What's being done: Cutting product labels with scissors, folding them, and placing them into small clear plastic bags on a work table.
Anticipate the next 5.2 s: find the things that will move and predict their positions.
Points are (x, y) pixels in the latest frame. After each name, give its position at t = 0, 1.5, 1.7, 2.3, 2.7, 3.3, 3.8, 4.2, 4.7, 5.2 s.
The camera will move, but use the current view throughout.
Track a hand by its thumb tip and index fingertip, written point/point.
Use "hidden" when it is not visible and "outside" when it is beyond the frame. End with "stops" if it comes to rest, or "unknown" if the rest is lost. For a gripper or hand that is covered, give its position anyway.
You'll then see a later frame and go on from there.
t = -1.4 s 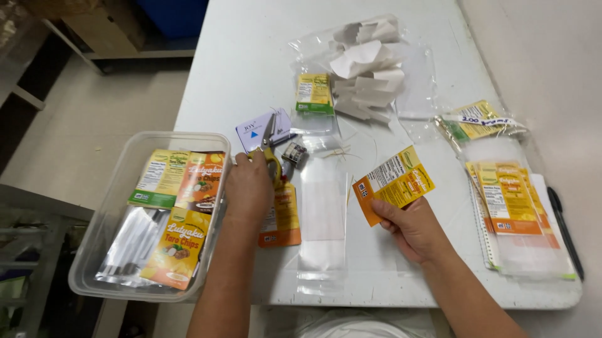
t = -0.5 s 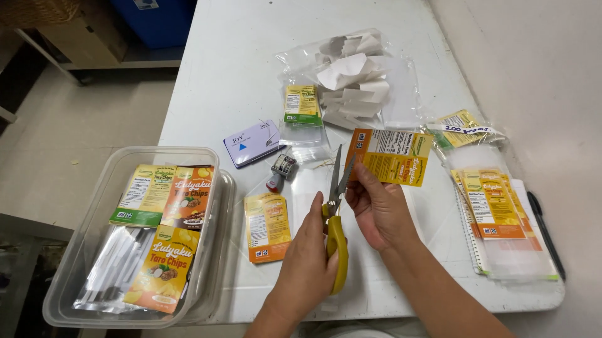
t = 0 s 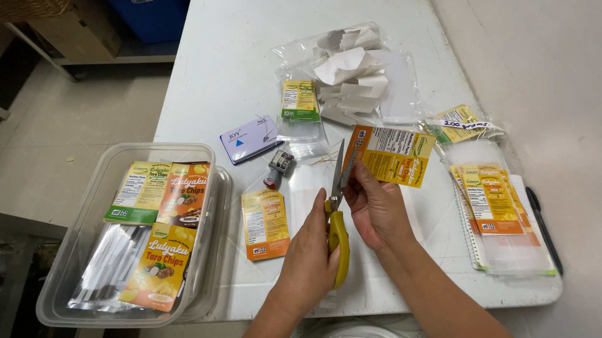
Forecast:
yellow-handled scissors: (336, 212) (337, 212) (336, 211) (330, 207) (329, 207) (325, 203) (323, 203) (245, 169) (259, 164) (259, 164)
yellow-orange product label: (390, 155) (391, 155) (387, 156) (379, 162) (379, 163) (372, 165) (369, 165) (356, 177) (360, 199) (374, 184)
left hand: (339, 245)/(320, 191) (335, 249)/(326, 195) (334, 250)/(324, 194) (330, 245)/(319, 191) (327, 247)/(319, 191) (326, 241)/(317, 188) (328, 236)/(325, 194) (253, 186)/(235, 172) (298, 179)/(299, 167) (346, 200)/(342, 187)
right hand: (358, 164)/(360, 150) (357, 163)/(360, 150) (354, 166)/(356, 153) (345, 173)/(350, 155) (345, 173)/(348, 157) (340, 176)/(343, 159) (338, 176)/(344, 158) (343, 181)/(338, 181) (352, 209)/(354, 202) (363, 190)/(369, 182)

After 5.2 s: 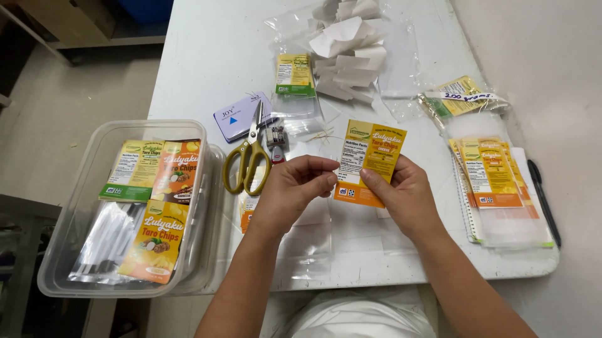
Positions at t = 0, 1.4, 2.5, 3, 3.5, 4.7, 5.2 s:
yellow-orange product label: (369, 163) (372, 217) (374, 218) (374, 215) (377, 214) (383, 223) (383, 225)
left hand: (339, 180)/(336, 167) (345, 190)/(351, 189) (347, 199)/(348, 199) (349, 198)/(349, 199) (349, 199)/(351, 201) (351, 202)/(355, 209) (351, 207)/(353, 210)
right hand: (357, 169)/(364, 162) (351, 187)/(353, 185) (350, 198)/(354, 192) (351, 198)/(354, 192) (355, 199)/(355, 191) (358, 206)/(358, 198) (359, 208)/(358, 199)

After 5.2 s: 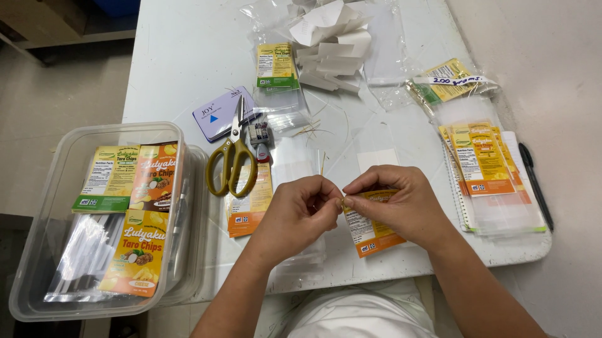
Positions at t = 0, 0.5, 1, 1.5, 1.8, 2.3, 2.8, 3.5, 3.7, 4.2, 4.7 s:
yellow-orange product label: (373, 222) (362, 205) (351, 189) (365, 170) (363, 173) (369, 213) (385, 178) stops
white label backing paper: hidden hidden (344, 177) (344, 163) (347, 170) hidden hidden hidden hidden hidden hidden
left hand: (339, 205)/(341, 208) (342, 196)/(346, 198) (324, 193)/(328, 198) (338, 174)/(334, 181) (339, 178)/(343, 172) (352, 209)/(361, 200) (365, 182)/(355, 167) (368, 194)/(370, 174) (369, 194)/(372, 175) (370, 195)/(371, 175) (369, 194)/(369, 169)
right hand: (348, 205)/(346, 195) (353, 194)/(377, 148) (361, 189)/(359, 184) (377, 188)/(373, 177) (375, 188)/(371, 172) (380, 208)/(379, 195) (392, 174)/(399, 150) (394, 187)/(396, 173) (393, 188)/(396, 173) (394, 189)/(397, 174) (396, 189)/(397, 168)

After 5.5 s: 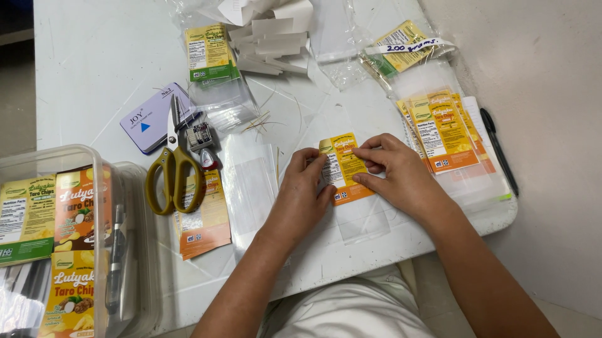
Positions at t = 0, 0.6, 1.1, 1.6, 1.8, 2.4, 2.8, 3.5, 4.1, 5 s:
yellow-orange product label: (346, 169) (344, 169) (339, 172) (352, 165) (349, 164) (340, 162) (342, 172) (328, 173) (441, 135) (424, 140)
yellow-orange product label: (203, 214) (203, 214) (203, 214) (203, 214) (203, 214) (203, 214) (203, 214) (203, 214) (199, 212) (192, 236)
small clear plastic bag: (355, 192) (355, 192) (355, 192) (355, 192) (355, 192) (355, 192) (347, 187) (332, 177) (444, 148) (428, 157)
small clear plastic bag: (252, 195) (252, 195) (252, 195) (252, 195) (252, 195) (252, 195) (252, 195) (252, 195) (252, 195) (237, 220)
white label backing paper: hidden hidden hidden hidden hidden (341, 187) outside outside stops
left hand: (331, 188)/(323, 157) (332, 188)/(328, 157) (330, 193)/(331, 161) (326, 191)/(336, 178) (328, 171)/(330, 169) (310, 175)/(316, 177) outside (195, 212)/(184, 185) (207, 245)/(205, 229) (166, 274)/(172, 258)
right hand: (358, 178)/(356, 151) (358, 178)/(352, 153) (338, 155)/(334, 140) (332, 154)/(330, 146) (332, 153)/(333, 145) (326, 192)/(345, 139) (337, 201)/(349, 138) (333, 212)/(349, 135) (452, 133)/(473, 96) (260, 241)/(262, 172)

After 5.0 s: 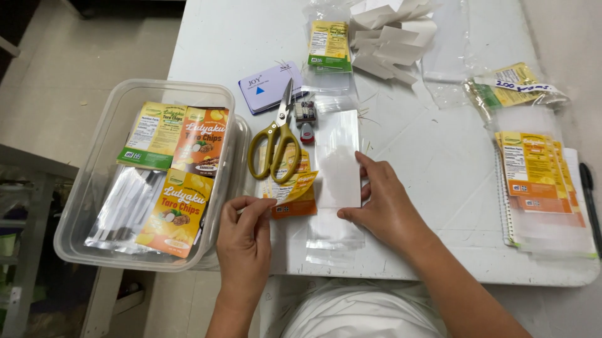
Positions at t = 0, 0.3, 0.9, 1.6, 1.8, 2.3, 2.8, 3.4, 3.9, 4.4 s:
yellow-handled scissors: (279, 130) (279, 130) (279, 130) (279, 130) (279, 130) (281, 128) (326, 168) (367, 193) stops
yellow-orange product label: (292, 189) (293, 193) (385, 196) (405, 180) (408, 193) (409, 156) (420, 136) (450, 137) stops
small clear plastic bag: (337, 186) (355, 170) (460, 203) stops
left hand: (263, 213)/(273, 200) (262, 221)/(274, 207) (363, 241)/(372, 232) (372, 197)/(369, 180) (375, 187)/(377, 173) (281, 153)/(273, 133) (346, 200)/(331, 163) (367, 228)/(352, 170) (366, 228)/(353, 168) (362, 226)/(352, 168)
right hand: (340, 215)/(357, 155) (376, 199)/(389, 151) (402, 199)/(390, 179) (410, 169)/(397, 167) (374, 209)/(378, 191) (370, 168)/(377, 166) (384, 152)/(382, 143) (400, 146)/(402, 129) (401, 145)/(405, 125) (400, 145)/(407, 126)

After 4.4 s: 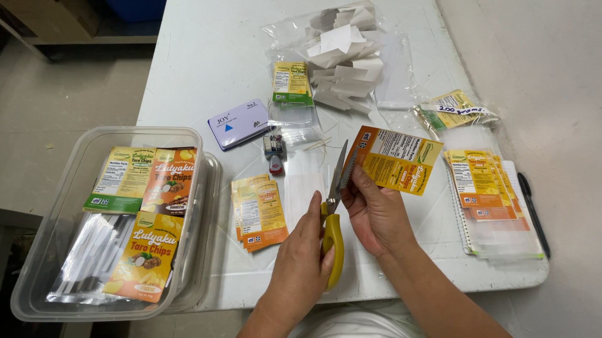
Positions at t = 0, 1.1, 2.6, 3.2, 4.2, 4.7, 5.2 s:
yellow-handled scissors: (332, 214) (330, 214) (324, 207) (257, 198) (249, 199) stops
yellow-orange product label: (395, 160) (392, 158) (376, 168) (368, 171) (361, 230) (387, 235) (386, 230)
left hand: (332, 248)/(316, 194) (327, 252)/(317, 196) (323, 244)/(311, 193) (265, 222)/(245, 198) (347, 206)/(350, 206) (360, 207)/(366, 207) (360, 209)/(363, 209)
right hand: (355, 170)/(361, 152) (353, 169)/(356, 153) (338, 181)/(341, 163) (341, 185)/(340, 173) (355, 229)/(344, 219) (362, 209)/(363, 202) (363, 209)/(366, 203)

